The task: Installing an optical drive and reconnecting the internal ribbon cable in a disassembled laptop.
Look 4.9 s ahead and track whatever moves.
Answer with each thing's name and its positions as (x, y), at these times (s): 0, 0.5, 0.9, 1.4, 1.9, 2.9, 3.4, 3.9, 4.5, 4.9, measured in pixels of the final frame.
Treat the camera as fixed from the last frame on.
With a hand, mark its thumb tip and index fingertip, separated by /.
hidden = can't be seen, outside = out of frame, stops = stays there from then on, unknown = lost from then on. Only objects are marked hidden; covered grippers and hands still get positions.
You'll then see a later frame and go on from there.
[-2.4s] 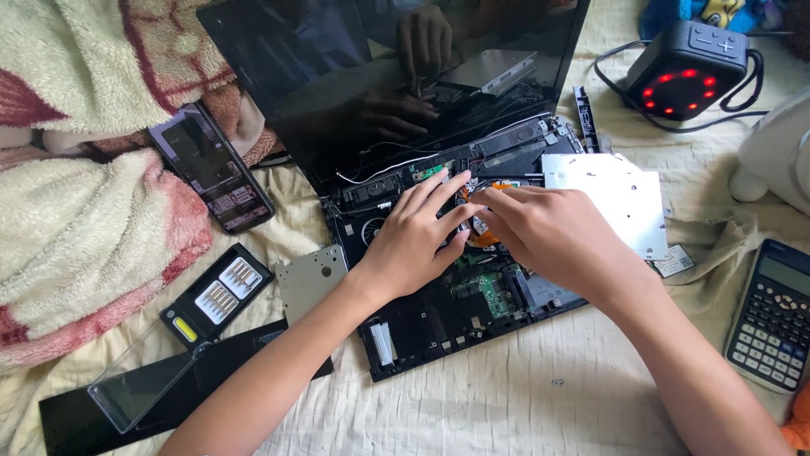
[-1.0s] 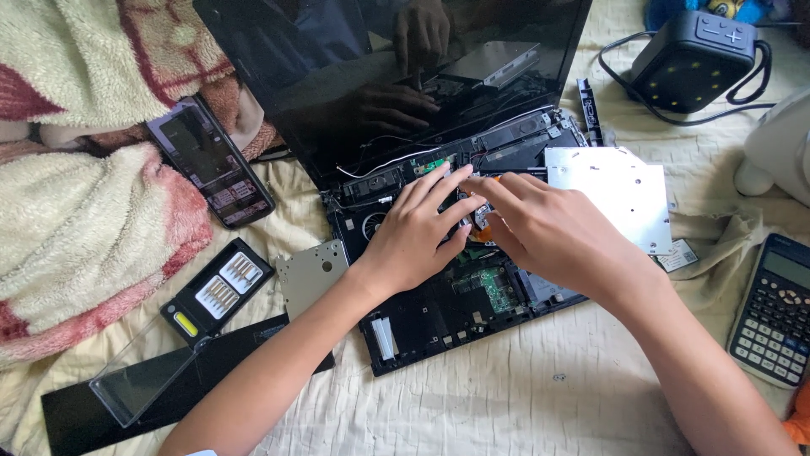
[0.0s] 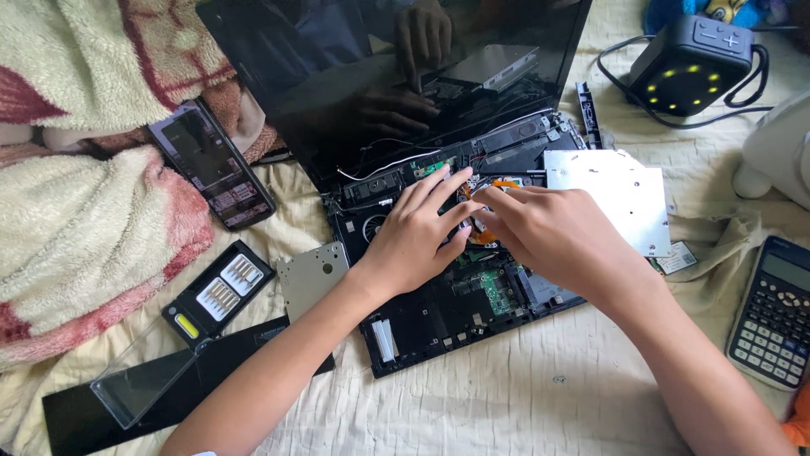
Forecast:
right hand: (486, 217)/(476, 201) (490, 214)/(474, 196) (493, 214)/(486, 200) (493, 217)/(481, 208) (492, 220)/(475, 208) (489, 220)/(470, 210) (484, 212)/(471, 199) (488, 209)/(482, 202) stops

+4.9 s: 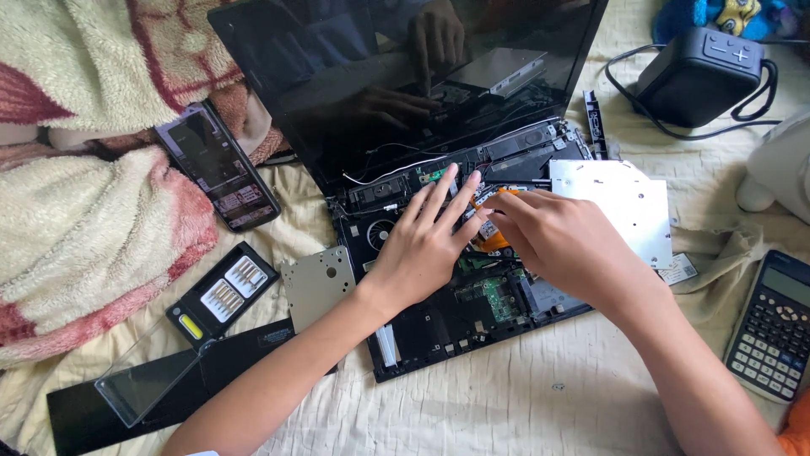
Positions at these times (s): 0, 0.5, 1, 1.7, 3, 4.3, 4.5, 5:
left hand: (458, 230)/(486, 208) (459, 227)/(483, 211) (454, 225)/(474, 220) (456, 224)/(471, 224) (457, 230)/(484, 214) (466, 229)/(476, 215) stops
right hand: (496, 217)/(488, 211) (499, 223)/(487, 215) (498, 220)/(487, 213) (496, 221)/(485, 217) (497, 229)/(481, 225) (499, 240)/(479, 213) (502, 243)/(476, 213) (495, 247)/(481, 209)

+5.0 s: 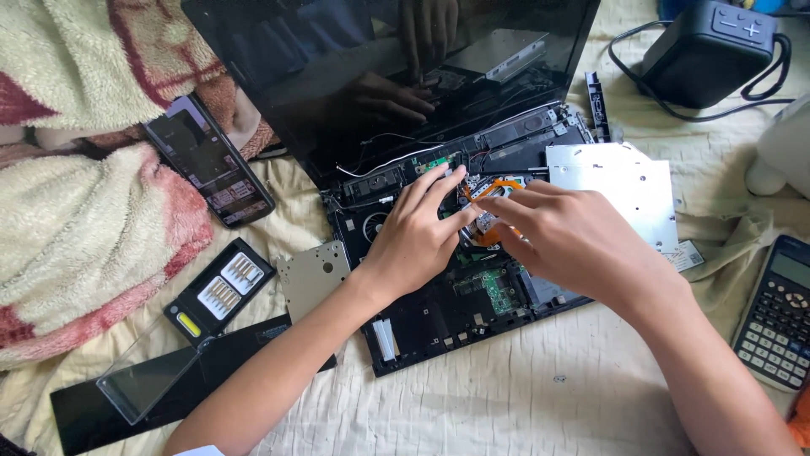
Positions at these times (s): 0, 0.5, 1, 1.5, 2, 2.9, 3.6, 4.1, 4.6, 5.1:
right hand: (493, 238)/(478, 200) (498, 228)/(481, 199) (495, 231)/(489, 209) (501, 228)/(491, 213) (499, 228)/(492, 216) (490, 234)/(482, 211) (489, 234)/(477, 209) (481, 231)/(470, 205) (483, 236)/(474, 209) (482, 236)/(475, 209)

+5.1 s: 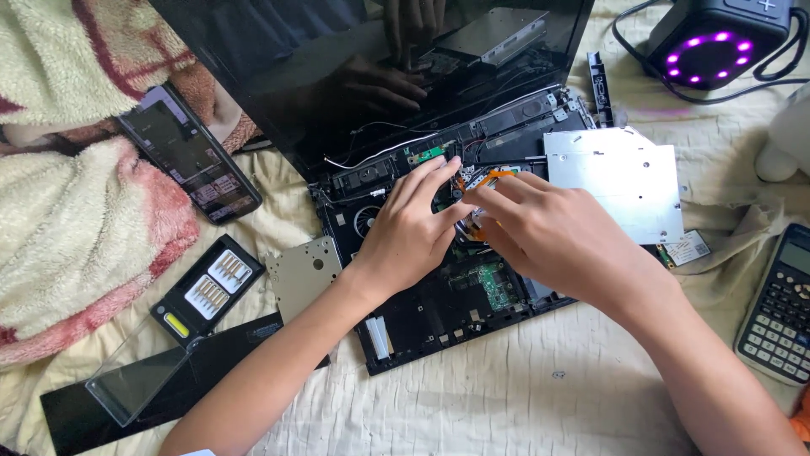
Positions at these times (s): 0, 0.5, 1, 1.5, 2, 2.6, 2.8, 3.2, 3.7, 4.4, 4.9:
left hand: (463, 213)/(474, 196) (459, 211)/(469, 198) (450, 216)/(481, 194) (452, 214)/(474, 202) (461, 215)/(470, 201) (448, 214)/(481, 194) (454, 217)/(480, 196) (477, 229)/(482, 195) (481, 233)/(480, 199) (475, 227)/(474, 205) (471, 223)/(472, 207)
right hand: (478, 229)/(471, 200) (480, 227)/(474, 206) (481, 220)/(462, 165) (477, 229)/(471, 196) (480, 228)/(465, 200) (477, 226)/(471, 177) (480, 225)/(465, 178) (486, 222)/(471, 182) (480, 229)/(472, 191) (476, 233)/(460, 199) (485, 227)/(488, 209)

